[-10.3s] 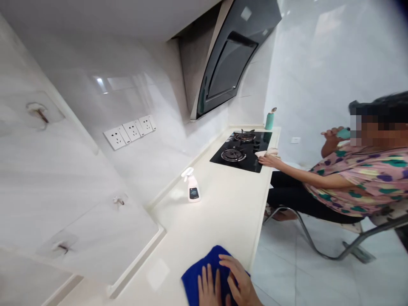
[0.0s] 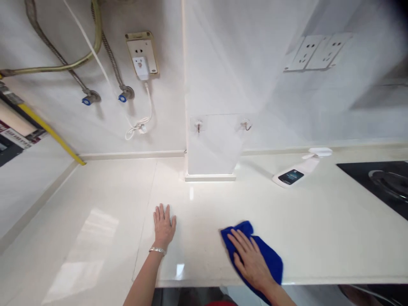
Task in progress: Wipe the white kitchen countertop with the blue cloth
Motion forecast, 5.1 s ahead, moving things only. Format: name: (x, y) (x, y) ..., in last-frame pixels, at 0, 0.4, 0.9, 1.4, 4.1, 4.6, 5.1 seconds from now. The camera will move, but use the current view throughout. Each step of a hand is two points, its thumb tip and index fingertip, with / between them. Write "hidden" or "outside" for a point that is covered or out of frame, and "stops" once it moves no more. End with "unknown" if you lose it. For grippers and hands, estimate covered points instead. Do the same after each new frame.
blue cloth: (252, 258) (256, 260) (179, 251) (134, 246) (177, 173) (174, 193) (174, 194)
left hand: (173, 217)/(168, 207) (109, 247)/(104, 238) (107, 255)/(101, 243) (107, 257)/(102, 245) unknown
right hand: (237, 254)/(229, 236) (238, 254)/(234, 235) (171, 268)/(155, 251) (117, 262)/(106, 251) (169, 167)/(171, 161) (166, 190)/(165, 180) (189, 213)/(182, 203)

